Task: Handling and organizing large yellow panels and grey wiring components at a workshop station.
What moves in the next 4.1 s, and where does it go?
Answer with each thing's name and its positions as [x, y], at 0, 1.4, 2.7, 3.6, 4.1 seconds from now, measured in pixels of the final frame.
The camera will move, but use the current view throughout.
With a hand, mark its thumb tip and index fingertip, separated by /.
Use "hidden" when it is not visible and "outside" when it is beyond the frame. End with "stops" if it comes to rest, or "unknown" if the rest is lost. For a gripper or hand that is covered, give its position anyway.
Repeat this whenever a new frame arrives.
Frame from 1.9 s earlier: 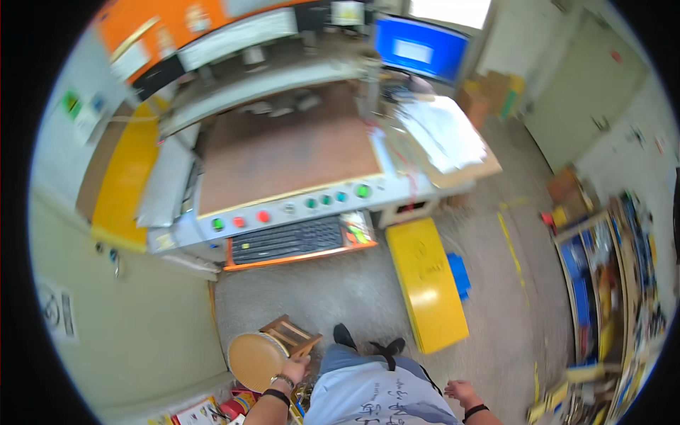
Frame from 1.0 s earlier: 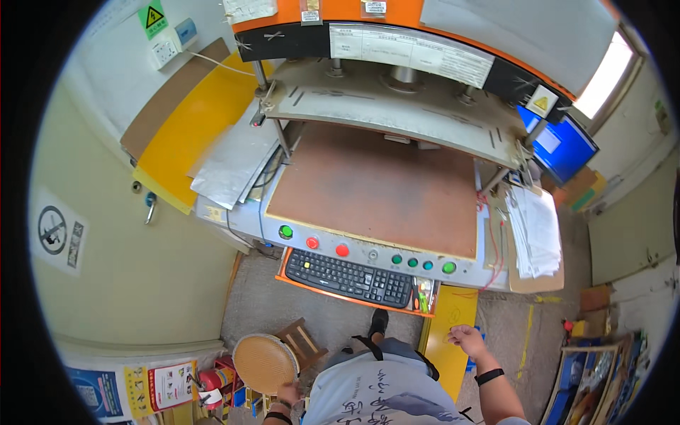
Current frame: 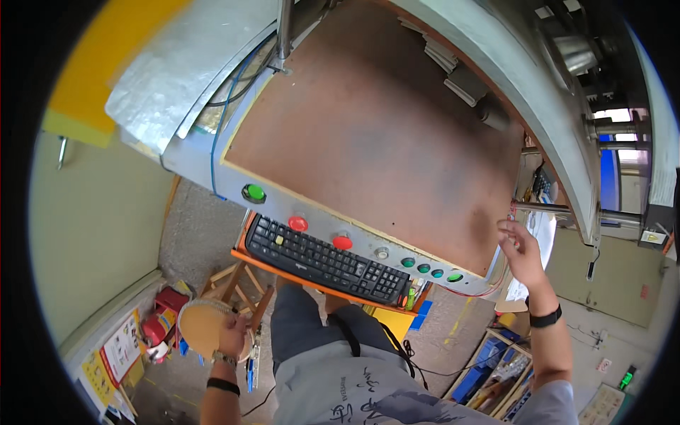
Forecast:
thick grey ribbon cable bundle: [489, 110] [496, 109] [483, 180] [483, 180] hidden
small grey ribbon cable bundle: [440, 54] [440, 54] [440, 54] [408, 29] [397, 21]
left hand: [244, 315]/[249, 322] [238, 345]/[244, 346] [241, 331]/[247, 336] [234, 351]/[241, 351] [231, 344]/[237, 343]
right hand: [502, 235]/[503, 225] [507, 95]/[507, 95] [498, 229]/[508, 214] [407, 12]/[424, 21] [394, 7]/[399, 13]

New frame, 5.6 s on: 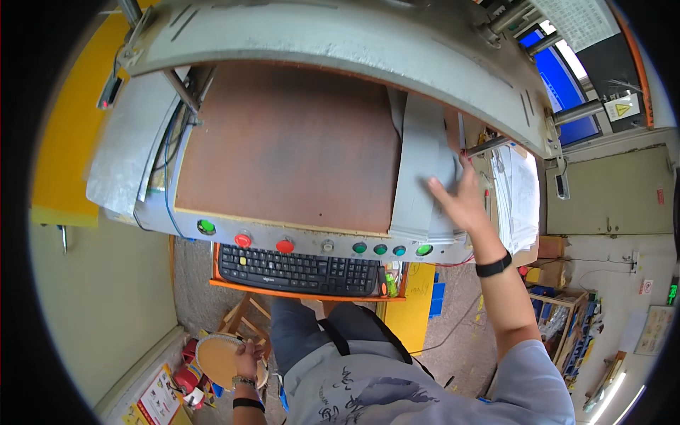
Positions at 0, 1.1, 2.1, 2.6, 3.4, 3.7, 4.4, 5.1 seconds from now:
thick grey ribbon cable bundle: [423, 170] [434, 144] [437, 147] [450, 156] [453, 168] [439, 153] [438, 123] [448, 174]
left hand: [249, 341]/[255, 346] [265, 351]/[273, 354] [268, 352]/[275, 357] [260, 346]/[267, 349] [261, 345]/[269, 348] [266, 347]/[272, 348] [267, 360]/[273, 362] [253, 375]/[259, 376]
right hand: [431, 184]/[464, 157] [436, 179]/[462, 152] [436, 200]/[473, 159] [460, 187]/[474, 158] [456, 215]/[480, 180] [433, 219]/[468, 184] [418, 174]/[444, 147] [330, 122]/[361, 113]

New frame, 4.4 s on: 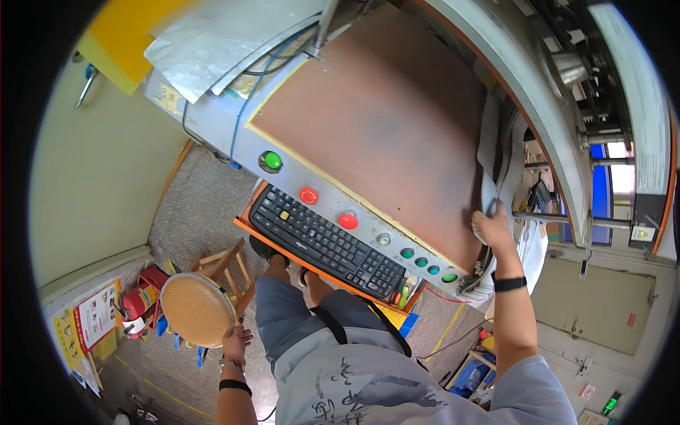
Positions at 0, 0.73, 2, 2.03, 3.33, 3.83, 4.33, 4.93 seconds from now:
thick grey ribbon cable bundle: [501, 181] [490, 237] stops
wide grey ribbon cable bundle: hidden hidden hidden hidden [345, 97] [363, 119] [395, 128] [402, 138]
left hand: [239, 324]/[244, 328] [216, 333]/[221, 336] [213, 349]/[222, 352] [214, 348]/[222, 352] [175, 261]/[182, 262] [245, 143]/[250, 133] [318, 91]/[324, 102] [313, 173]/[302, 124]
right hand: [476, 214]/[500, 202] [445, 137]/[465, 144] [428, 28]/[441, 41] [429, 28]/[441, 41] [376, 155]/[372, 150] [345, 170]/[340, 165] [326, 174]/[320, 162] [435, 240]/[457, 240]

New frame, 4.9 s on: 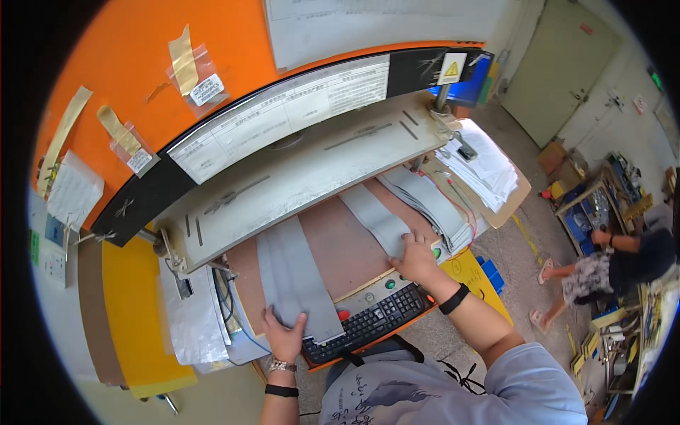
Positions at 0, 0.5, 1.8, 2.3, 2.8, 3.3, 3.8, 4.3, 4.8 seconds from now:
thick grey ribbon cable bundle: [427, 205] [427, 205] [427, 205] [427, 205] [427, 205] [422, 194] [414, 195] [424, 196] [424, 196]
wide grey ribbon cable bundle: [294, 278] [297, 268] [292, 273] [272, 280] [249, 275] stops
left hand: [303, 317]/[272, 306] [307, 309]/[267, 296] [282, 301]/[283, 297] [271, 297]/[260, 290] [264, 306]/[253, 296] [297, 332]/[291, 325] [354, 378]/[347, 376] [359, 386]/[357, 386] [328, 392]/[331, 391]
right hand: [391, 261]/[404, 240] [388, 270]/[415, 239] [319, 297]/[332, 292] [284, 326]/[292, 315] [400, 274]/[405, 269] [428, 233]/[448, 202] [425, 230]/[436, 197] [463, 278]/[464, 274] [452, 339]/[454, 329]

